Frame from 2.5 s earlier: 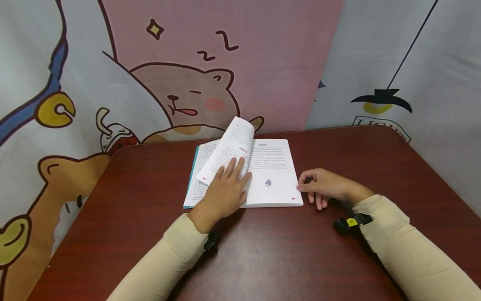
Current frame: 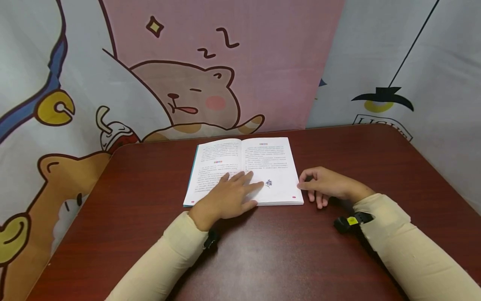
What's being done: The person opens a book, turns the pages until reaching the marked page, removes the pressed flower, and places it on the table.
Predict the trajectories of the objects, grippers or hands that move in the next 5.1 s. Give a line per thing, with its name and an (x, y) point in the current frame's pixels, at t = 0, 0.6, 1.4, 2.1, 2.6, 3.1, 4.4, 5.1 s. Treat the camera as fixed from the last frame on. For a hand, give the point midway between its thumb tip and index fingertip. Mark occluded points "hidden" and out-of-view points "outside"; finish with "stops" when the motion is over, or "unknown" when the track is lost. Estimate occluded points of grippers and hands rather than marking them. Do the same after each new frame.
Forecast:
left hand: (266, 193) (265, 192) (264, 191) (265, 195) (264, 194) (266, 189) (264, 180) (263, 183)

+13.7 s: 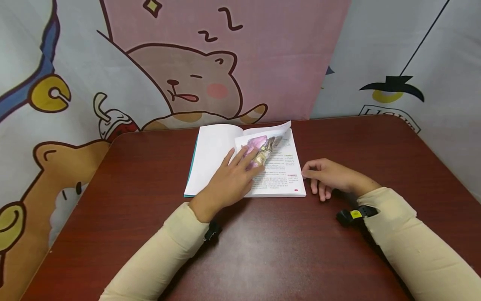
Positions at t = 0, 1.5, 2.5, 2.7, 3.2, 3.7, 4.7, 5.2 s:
left hand: (264, 173) (259, 169) (254, 171) (254, 172) (256, 173) (260, 176) (267, 184) (267, 183)

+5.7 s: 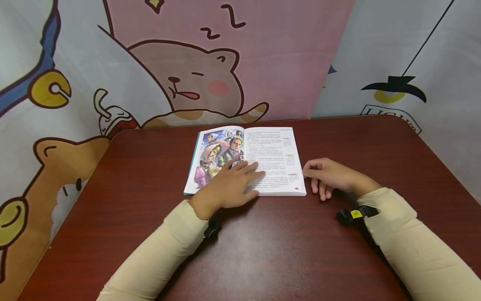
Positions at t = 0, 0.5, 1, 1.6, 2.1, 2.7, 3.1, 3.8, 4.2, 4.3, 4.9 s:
left hand: (268, 182) (267, 182) (265, 186) (267, 183) (269, 175) (270, 167) (268, 168) (265, 174) (263, 174) stops

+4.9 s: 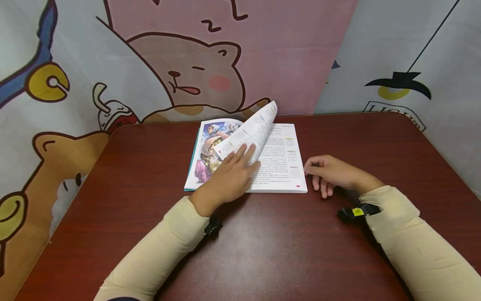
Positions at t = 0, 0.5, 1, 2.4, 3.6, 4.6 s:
left hand: (261, 171) (258, 168) (254, 168) (268, 179) stops

